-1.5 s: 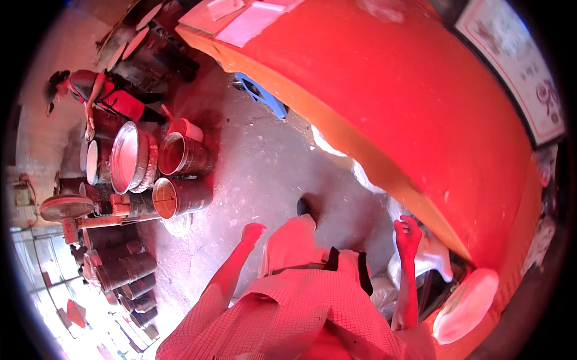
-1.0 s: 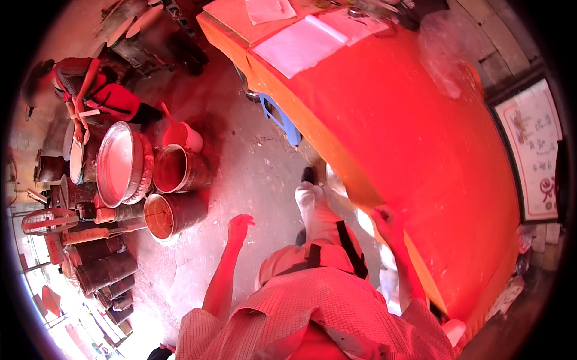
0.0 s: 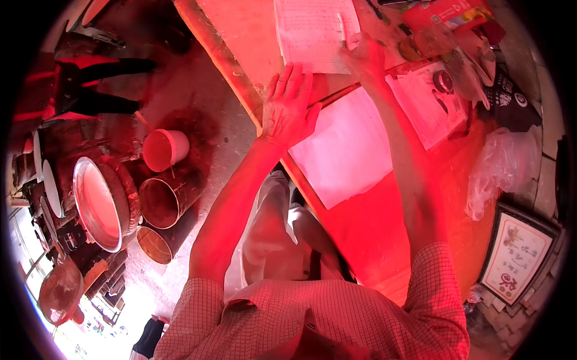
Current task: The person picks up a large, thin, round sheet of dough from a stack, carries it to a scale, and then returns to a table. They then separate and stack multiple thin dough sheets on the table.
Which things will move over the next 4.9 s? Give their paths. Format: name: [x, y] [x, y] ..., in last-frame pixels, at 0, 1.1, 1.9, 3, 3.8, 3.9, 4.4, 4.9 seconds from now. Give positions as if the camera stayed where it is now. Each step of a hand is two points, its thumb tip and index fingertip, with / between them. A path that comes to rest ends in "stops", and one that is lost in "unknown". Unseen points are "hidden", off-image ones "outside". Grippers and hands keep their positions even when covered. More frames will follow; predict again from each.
white pen: [343, 31] [330, 43] [323, 45] [322, 44] [322, 45] [324, 46] [370, 38] hidden
left hand: [317, 104]/[310, 75] [310, 103]/[303, 79] [311, 102]/[303, 78] [311, 103]/[303, 78] [310, 102]/[303, 79] [310, 101]/[304, 79] [313, 101]/[305, 76] [331, 153]/[342, 137]
right hand: [346, 49]/[356, 40] [321, 51]/[326, 50] [320, 56]/[322, 51] [322, 55]/[325, 52] [324, 54]/[326, 51] [324, 54]/[326, 52] [374, 54]/[392, 43] [312, 287]/[320, 279]

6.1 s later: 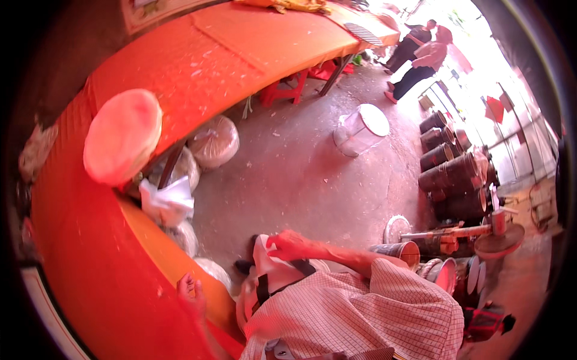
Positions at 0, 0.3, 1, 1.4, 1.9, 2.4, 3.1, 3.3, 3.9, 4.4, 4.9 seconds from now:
thin round dough sheet: hidden hidden hidden hidden hidden hidden [105, 128] [73, 140] [47, 172] stops
thin round dough sheet: hidden hidden hidden hidden hidden hidden hidden hidden [122, 125] [114, 131] [56, 137]
left hand: [198, 283]/[187, 274] [156, 208]/[147, 196] [143, 160]/[128, 144] [144, 155]/[132, 142] [138, 155]/[128, 144] [140, 156]/[131, 147] [101, 144]/[100, 148] [47, 161]/[50, 162] [124, 138]/[123, 134] [136, 132]/[134, 122] [31, 116]/[32, 113]
right hand: [272, 253]/[268, 246] [256, 219]/[255, 215] [159, 128]/[159, 136] [149, 132]/[153, 137] [139, 132]/[145, 138] [157, 129]/[155, 135] [149, 138]/[152, 142] [149, 137]/[152, 138] [137, 125]/[135, 130] [145, 139]/[151, 138] [150, 138]/[152, 135]

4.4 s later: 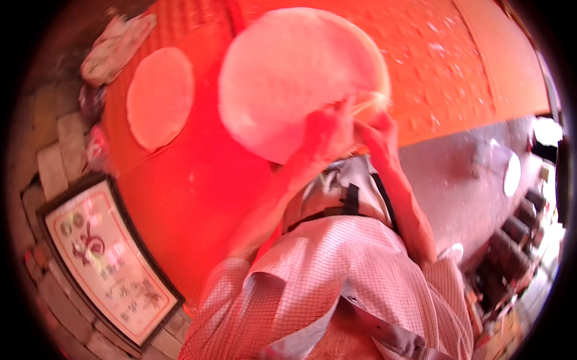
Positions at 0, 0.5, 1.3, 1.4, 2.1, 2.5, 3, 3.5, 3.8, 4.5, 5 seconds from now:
stack of round dough sheets: [302, 85] [300, 85] [302, 94] [315, 87] [310, 87] [313, 88] [312, 86] [309, 84] [319, 87] [307, 78] [312, 80]
thin round dough sheet: [302, 81] [157, 58] [179, 61] stops
thin round dough sheet: hidden hidden [266, 78] [214, 88] [176, 131] stops
thin round dough sheet: hidden hidden hidden hidden hidden [327, 88] [327, 85] [318, 83] [268, 53] [191, 11] [191, 11]
left hand: [352, 116]/[353, 94] [85, 38]/[90, 28] [236, 94]/[235, 91] [168, 114]/[170, 106] [350, 143]/[343, 120] [322, 112]/[323, 107] [328, 116]/[331, 113] [300, 102]/[303, 100] [225, 16]/[225, 7] [240, 63]/[235, 51] [325, 96]/[325, 92]
right hand: [356, 122]/[362, 120] [362, 120]/[363, 111] [337, 125]/[339, 108] [379, 118]/[382, 110] [382, 111]/[371, 113] [368, 117]/[369, 117] [363, 113]/[359, 117] [359, 126]/[370, 133] [363, 125]/[374, 132] [365, 122]/[364, 126] [364, 116]/[360, 117]

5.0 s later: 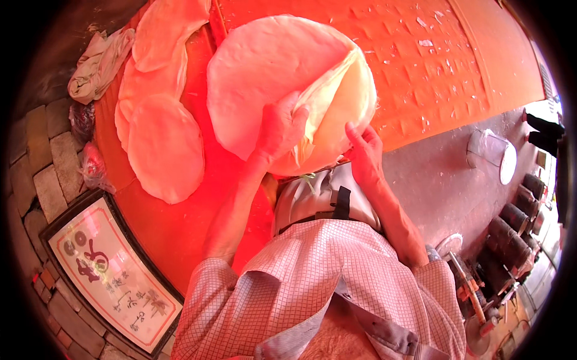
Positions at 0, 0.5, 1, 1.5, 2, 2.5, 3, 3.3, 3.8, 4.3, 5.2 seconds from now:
stack of round dough sheets: [291, 94] [289, 93] [287, 95] [275, 94] [286, 96] [293, 98] [288, 98] [289, 99] [299, 94] [305, 95] [301, 91]
thin round dough sheet: [293, 90] [282, 85] [115, 96] stops
thin round dough sheet: hidden hidden hidden [232, 95] [269, 95] [265, 120] [129, 155] [141, 171] stops
thin round dough sheet: hidden hidden hidden hidden hidden hidden hidden hidden [308, 95] [316, 75] [307, 92]
left hand: [307, 108]/[307, 103] [323, 120]/[322, 108] [55, 122]/[51, 120] [324, 109]/[309, 92] [312, 108]/[308, 101] [289, 101]/[292, 93] [111, 206]/[107, 200] [192, 158]/[185, 148] [337, 104]/[329, 89] [297, 76]/[296, 70] [264, 96]/[264, 81]
right hand: [349, 124]/[345, 124] [344, 133]/[350, 132] [344, 132]/[348, 128] [313, 135]/[319, 128] [335, 132]/[339, 112] [343, 129]/[349, 120] [338, 130]/[347, 122] [342, 134]/[352, 122] [362, 89]/[365, 90] [299, 113]/[311, 103] [331, 65]/[347, 61]

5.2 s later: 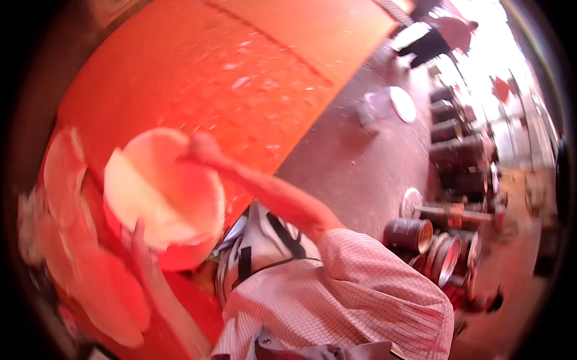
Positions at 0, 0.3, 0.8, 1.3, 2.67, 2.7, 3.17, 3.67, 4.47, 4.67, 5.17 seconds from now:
stack of round dough sheets: [170, 193] [174, 190] [175, 188] [156, 210] [178, 195] [179, 194] [174, 197] [168, 203] [212, 156] [222, 150] [189, 118]
thin round dough sheet: [147, 207] [128, 237] [162, 333] stops
thin round dough sheet: hidden hidden hidden [168, 190] [91, 237] [89, 240] [90, 225] stops
thin round dough sheet: hidden hidden hidden hidden hidden hidden hidden [172, 191] [142, 235] [141, 255] [148, 272]
left hand: [138, 218]/[135, 205] [115, 266]/[107, 251] [158, 337]/[154, 336] [184, 190]/[172, 180] unknown
right hand: [178, 159]/[190, 146] [194, 155]/[195, 152] [198, 133]/[202, 141] [176, 155]/[178, 163] [210, 158]/[208, 153] [210, 159]/[208, 154] [202, 133]/[196, 149] [192, 162]/[193, 165] [244, 118]/[239, 113] [261, 112]/[256, 109] [171, 64]/[157, 54]

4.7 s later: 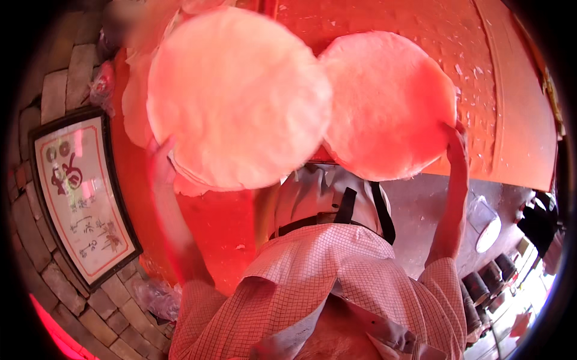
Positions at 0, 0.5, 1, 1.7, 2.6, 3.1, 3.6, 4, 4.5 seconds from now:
stack of round dough sheets: [386, 105] [439, 79] [355, 70] [362, 68] [358, 67] [355, 70] [358, 74] [362, 66] [357, 68]
thin round dough sheet: [237, 99] [226, 115] stops
thin round dough sheet: hidden hidden hidden hidden [364, 62] [361, 64] [461, 47] stops
left hand: [173, 138]/[169, 125] [279, 107]/[281, 96] [292, 95]/[312, 81] [312, 91]/[314, 83] [325, 90]/[325, 78] [321, 105]/[308, 91] [310, 112]/[309, 99] [338, 98]/[328, 79] [333, 99]/[331, 87]
right hand: [441, 121]/[438, 114] [480, 41]/[473, 18] [265, 175]/[264, 163] [237, 241]/[226, 226] [358, 108]/[362, 100] [351, 97]/[352, 95] [509, 61]/[513, 64] [359, 108]/[357, 93] [356, 97]/[356, 97]

